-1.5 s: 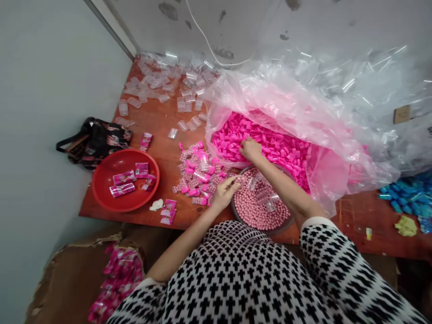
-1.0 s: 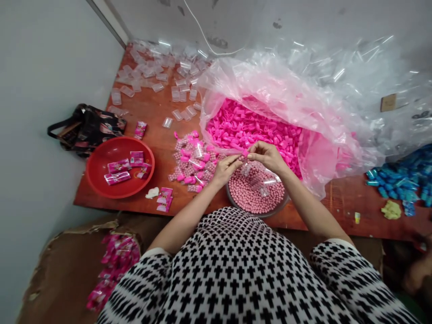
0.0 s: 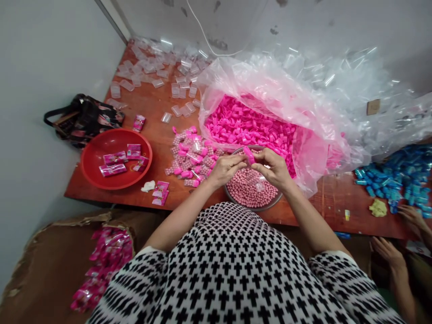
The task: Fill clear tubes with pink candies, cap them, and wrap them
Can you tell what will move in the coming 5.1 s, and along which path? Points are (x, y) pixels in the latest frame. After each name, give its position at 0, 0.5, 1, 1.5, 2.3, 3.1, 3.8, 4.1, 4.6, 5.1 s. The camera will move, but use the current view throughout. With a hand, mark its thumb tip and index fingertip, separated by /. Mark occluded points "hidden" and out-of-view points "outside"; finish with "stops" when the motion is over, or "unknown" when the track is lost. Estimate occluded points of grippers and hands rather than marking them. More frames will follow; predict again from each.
clear candy tube: (243, 159) (245, 164) (241, 169) (234, 166) hidden hidden hidden hidden hidden hidden
pink plastic cap: (249, 156) (249, 160) (247, 172) (239, 160) hidden hidden hidden hidden hidden hidden
clear candy tube: hidden hidden hidden hidden (254, 174) (256, 183) (257, 176) (238, 164) (223, 152) (223, 146)
left hand: (247, 165)/(250, 162) (250, 167)/(248, 173) (245, 174)/(244, 177) (239, 165)/(238, 164) (201, 151)/(198, 144) (255, 189)/(254, 183) (257, 180)/(256, 177) (238, 167)/(240, 164) (223, 154)/(224, 151) (226, 146)/(227, 146)
right hand: (251, 166)/(251, 161) (252, 170)/(250, 165) (246, 174)/(233, 164) (232, 174)/(238, 153) (254, 168)/(255, 164) (260, 180)/(259, 178) (259, 181)/(257, 179) (250, 145)/(248, 146) (244, 124)/(240, 125) (243, 125)/(245, 124)

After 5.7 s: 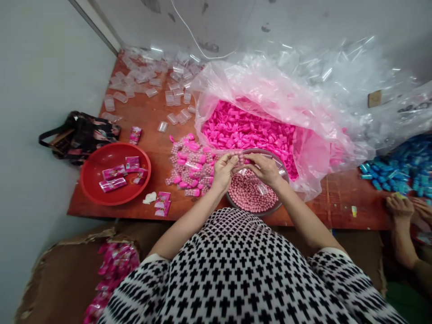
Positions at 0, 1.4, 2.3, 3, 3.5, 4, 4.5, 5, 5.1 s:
clear candy tube: (238, 160) (241, 171) (236, 187) (237, 188) hidden hidden hidden hidden hidden
pink plastic cap: (246, 160) (248, 165) (241, 183) (242, 183) hidden hidden hidden hidden hidden
clear candy tube: hidden hidden hidden hidden (259, 182) (259, 180) (253, 181) (235, 172) (233, 169)
left hand: (239, 157)/(238, 156) (240, 168)/(241, 160) (239, 185)/(241, 180) (241, 187)/(242, 181) (227, 175)/(229, 169) (257, 182)/(258, 178) (251, 182)/(252, 178) (234, 174)/(236, 171) (231, 171)/(233, 169)
right hand: (245, 167)/(242, 160) (260, 177)/(256, 162) (241, 182)/(240, 183) (245, 177)/(237, 187) (261, 184)/(263, 181) (262, 186)/(262, 179) (255, 188)/(255, 185) (248, 141)/(246, 139) (244, 131)/(242, 131)

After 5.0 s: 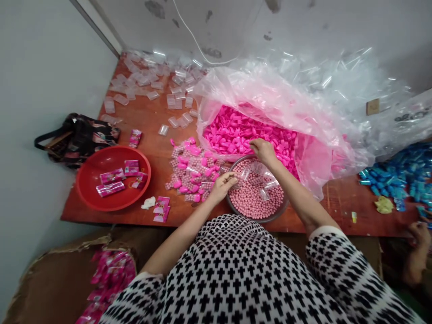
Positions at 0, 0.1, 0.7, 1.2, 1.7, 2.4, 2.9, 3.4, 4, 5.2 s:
clear candy tube: (238, 177) (236, 175) (237, 159) (247, 170) (249, 173) (252, 175) (250, 183) (246, 177) (249, 185) hidden
pink plastic cap: hidden hidden (250, 148) (259, 163) (260, 169) (259, 173) (257, 181) (251, 170) (255, 182) hidden
left hand: (238, 180)/(238, 176) (235, 177)/(236, 174) (236, 161)/(234, 159) (248, 173)/(248, 167) (248, 175)/(249, 172) (251, 179)/(254, 171) (252, 184)/(255, 179) (246, 175)/(246, 168) (250, 184)/(253, 178) (255, 186)/(258, 181)
right hand: (251, 146)/(248, 144) (247, 136)/(244, 135) (254, 151)/(255, 143) (272, 162)/(268, 155) (254, 172)/(262, 170) (259, 180)/(258, 170) (256, 188)/(259, 186) (265, 181)/(258, 168) (258, 182)/(253, 182) (258, 181)/(260, 184)

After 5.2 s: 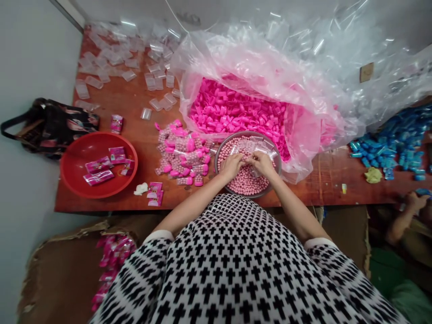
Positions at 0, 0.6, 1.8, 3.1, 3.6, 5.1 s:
clear candy tube: (246, 160) (245, 155) (228, 137) (237, 149) (242, 150) (202, 151)
pink plastic cap: hidden hidden (262, 107) (241, 142) (246, 144) (208, 145)
left hand: (244, 164)/(246, 158) (244, 159)/(242, 156) (230, 138)/(230, 136) (238, 152)/(240, 147) (243, 155)/(246, 155) (204, 151)/(205, 148)
right hand: (247, 158)/(249, 161) (248, 160)/(249, 158) (260, 111)/(260, 102) (245, 152)/(241, 146) (246, 156)/(247, 154) (227, 172)/(232, 150)

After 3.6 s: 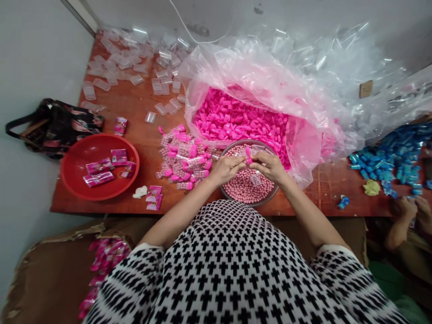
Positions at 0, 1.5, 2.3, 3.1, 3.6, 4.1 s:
clear candy tube: (244, 160) (205, 158) hidden hidden hidden hidden
pink plastic cap: (248, 155) (211, 153) hidden hidden hidden hidden
clear candy tube: hidden hidden (238, 161) (229, 162) (238, 163) (252, 182)
left hand: (246, 166)/(248, 165) (207, 158)/(208, 155) (234, 163)/(238, 156) (237, 162)/(231, 160) (250, 170)/(243, 159) (254, 188)/(256, 180)
right hand: (249, 166)/(249, 165) (228, 180)/(234, 159) (242, 163)/(243, 159) (246, 151)/(244, 149) (254, 178)/(258, 173) (258, 178)/(256, 185)

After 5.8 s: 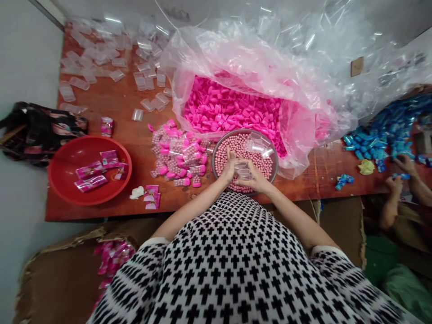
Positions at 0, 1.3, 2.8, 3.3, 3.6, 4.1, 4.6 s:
clear candy tube: (240, 168) (239, 163) (233, 152) (232, 147) (236, 150) (232, 149) (231, 146)
left hand: (236, 152)/(237, 148) (238, 162)/(236, 161) (231, 151)/(234, 150) (230, 146)/(233, 146) (234, 149)/(237, 149) (230, 148)/(233, 147) (229, 146)/(232, 144)
right hand: (237, 182)/(238, 160) (235, 171)/(240, 150) (245, 107)/(243, 109) (237, 82)/(241, 75) (249, 117)/(247, 111) (257, 101)/(254, 103) (242, 108)/(241, 110)

